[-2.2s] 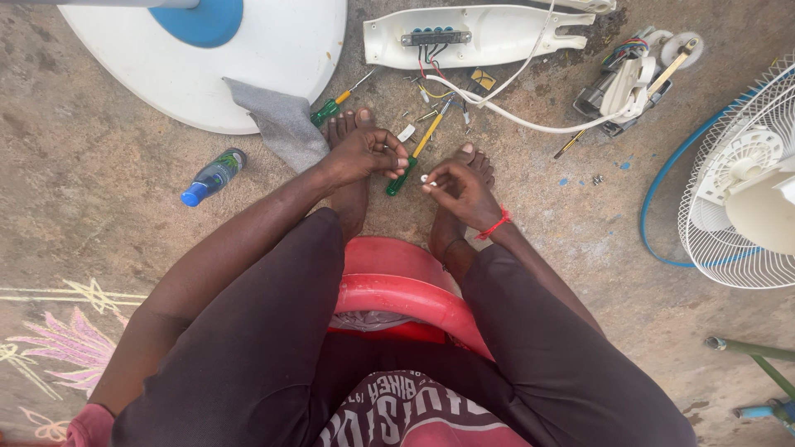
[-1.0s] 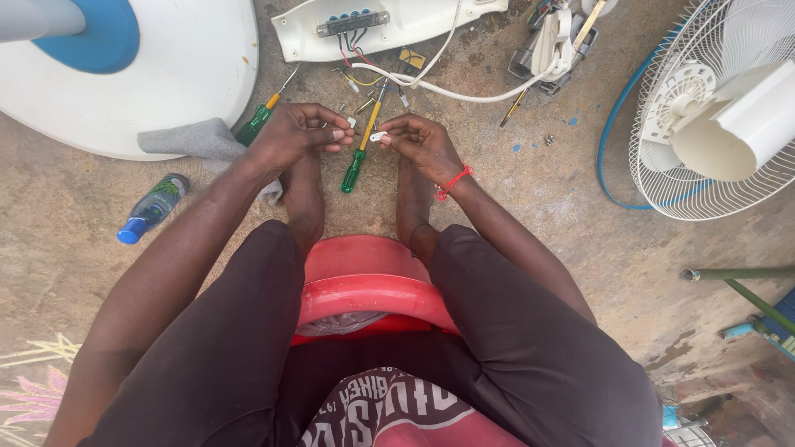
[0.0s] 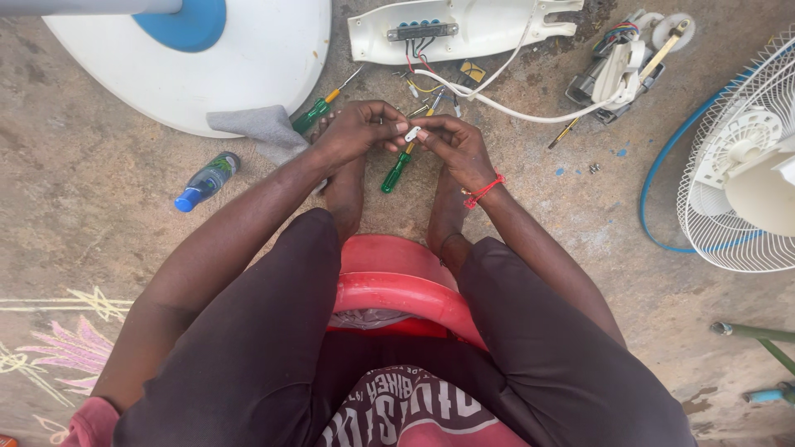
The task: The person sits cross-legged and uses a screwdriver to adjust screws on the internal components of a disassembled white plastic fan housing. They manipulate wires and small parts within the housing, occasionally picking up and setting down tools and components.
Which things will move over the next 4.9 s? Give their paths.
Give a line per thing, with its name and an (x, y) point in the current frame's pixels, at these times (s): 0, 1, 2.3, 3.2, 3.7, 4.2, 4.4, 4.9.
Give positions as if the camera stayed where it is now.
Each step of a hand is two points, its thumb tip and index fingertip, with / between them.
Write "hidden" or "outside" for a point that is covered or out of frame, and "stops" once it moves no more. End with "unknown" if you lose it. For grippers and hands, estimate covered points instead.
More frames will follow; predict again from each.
small white plastic cord clamp: (412, 134) (359, 110) (384, 112) (385, 116) stops
black capacitor with yellow side: (472, 72) (472, 72) (469, 73) (462, 74) (507, 56) (523, 57) (522, 73) (495, 82)
white sleeved motor cable: (524, 117) (467, 92) (497, 110) stops
left hand: (401, 124)/(404, 125) (363, 113)/(371, 111) (379, 109)/(398, 99) (384, 109)/(397, 107) (380, 107)/(384, 96) (370, 92)/(375, 88) (365, 86)/(372, 83) (375, 81)/(379, 82)
right hand: (423, 135)/(415, 123) (476, 118)/(481, 90) (470, 91)/(478, 63) (457, 92)/(478, 65) (499, 74)/(522, 43) (514, 69)/(528, 45) (508, 69)/(520, 67) (505, 55)/(496, 68)

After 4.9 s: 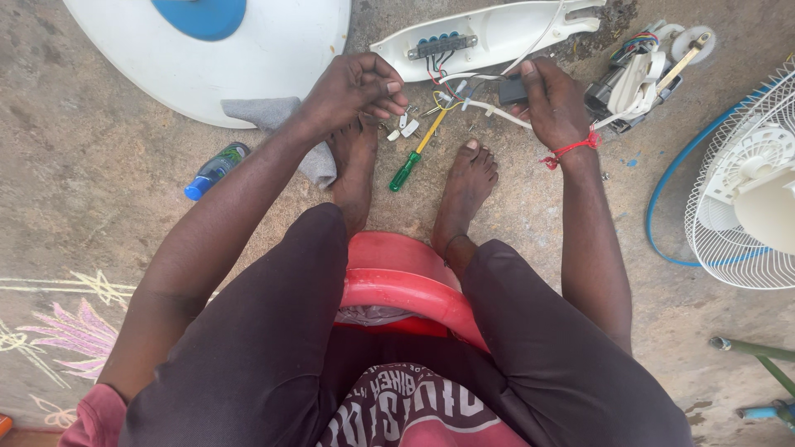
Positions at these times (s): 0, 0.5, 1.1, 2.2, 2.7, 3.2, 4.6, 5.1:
black capacitor with yellow side: (513, 89) (493, 91) (502, 95) (414, 61) (417, 60) hidden outside outside
white housing half with switch block: (482, 40) (482, 40) (482, 40) (482, 40) (482, 40) (482, 40) (463, 30) (466, 38)
white power cord: (540, 40) (540, 40) (540, 40) (540, 40) (488, 5) (395, 27) outside outside
white sleeved motor cable: (509, 117) (509, 117) (509, 117) (509, 117) (509, 117) (509, 117) (588, 114) (586, 118)
left hand: (393, 81)/(397, 83) (395, 93)/(411, 86) (425, 101)/(425, 73) (426, 71)/(428, 62) (420, 60)/(427, 67) (433, 129)/(433, 116) outside outside
right hand: (526, 63)/(515, 75) (500, 87)/(497, 78) (490, 120)/(501, 79) (512, 79)/(536, 70) (483, 50)/outside (385, 95)/(377, 69) (502, 69)/(501, 56) (513, 90)/(497, 70)

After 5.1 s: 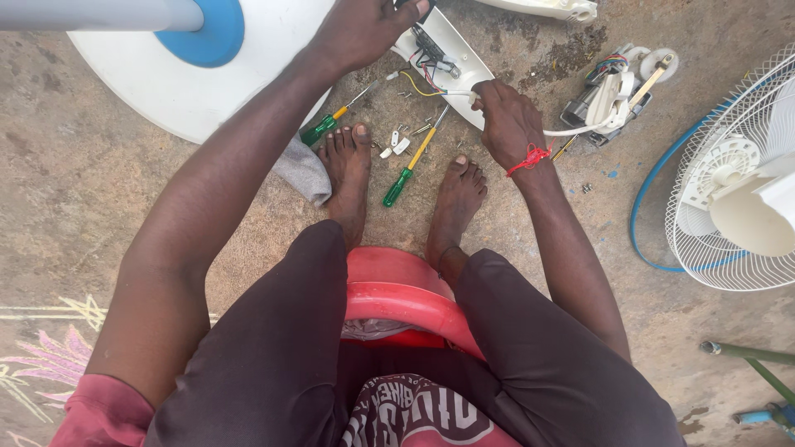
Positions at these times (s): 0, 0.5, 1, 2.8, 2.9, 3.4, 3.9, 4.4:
black capacitor with yellow side: (416, 6) (410, 11) (386, 60) (382, 69) (382, 69) hidden hidden hidden
white housing half with switch block: (445, 60) (454, 63) (456, 85) (460, 78) (462, 67) outside outside outside
white housing cover half: (540, 6) (540, 6) (540, 6) outside outside outside (518, 23) (398, 66)
white sleeved motor cable: (562, 133) (560, 137) (559, 140) (569, 141) (572, 136) (493, 82) (513, 99) (489, 48)
left hand: (419, 10)/(400, 14) (392, 84)/(385, 47) (380, 89)/(381, 87) outside outside outside (332, 54)/(336, 41) (312, 64)/(313, 67)
right hand: (492, 108)/(476, 90) (469, 111)/(471, 89) (474, 123)/(480, 116) (476, 106)/(479, 96) (480, 98)/(481, 92) (502, 32)/(506, 33) (512, 18)/(517, 8) (501, 69)/(495, 61)

